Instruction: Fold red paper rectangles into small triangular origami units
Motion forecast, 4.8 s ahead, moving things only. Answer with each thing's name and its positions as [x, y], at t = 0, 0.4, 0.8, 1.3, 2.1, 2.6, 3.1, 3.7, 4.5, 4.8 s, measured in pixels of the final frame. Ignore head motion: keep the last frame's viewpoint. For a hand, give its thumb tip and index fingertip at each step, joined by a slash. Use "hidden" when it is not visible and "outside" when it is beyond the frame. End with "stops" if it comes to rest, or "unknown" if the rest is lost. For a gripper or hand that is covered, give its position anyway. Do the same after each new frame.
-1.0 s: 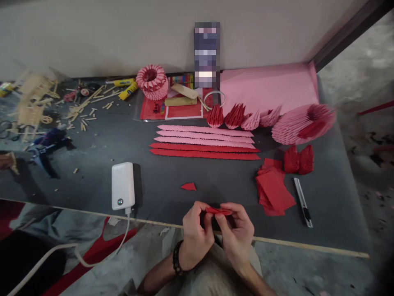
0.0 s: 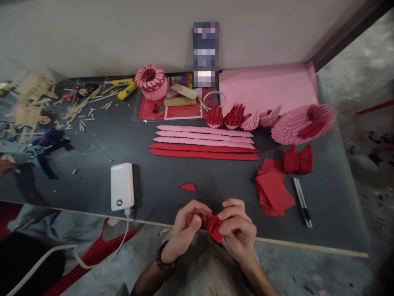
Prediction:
partly folded red paper piece: [215, 226] [211, 210] [212, 208] [209, 210] [209, 209] [207, 213] [207, 213] [207, 213] [210, 210] [210, 208]
left hand: [206, 219]/[213, 214] [211, 211]/[209, 214] [207, 208]/[211, 221] [204, 208]/[208, 210] [213, 210]/[216, 210] [210, 206]/[214, 210] [213, 207]/[215, 214] [212, 207]/[213, 211] [216, 213]/[216, 213] [217, 213]/[216, 217]
right hand: [221, 223]/[221, 232] [214, 218]/[216, 216] [219, 214]/[219, 218] [215, 215]/[216, 214] [218, 215]/[221, 212] [223, 222]/[220, 218] [223, 227]/[214, 223] [229, 217]/[227, 207] [219, 214]/[217, 211] [221, 213]/[220, 211]

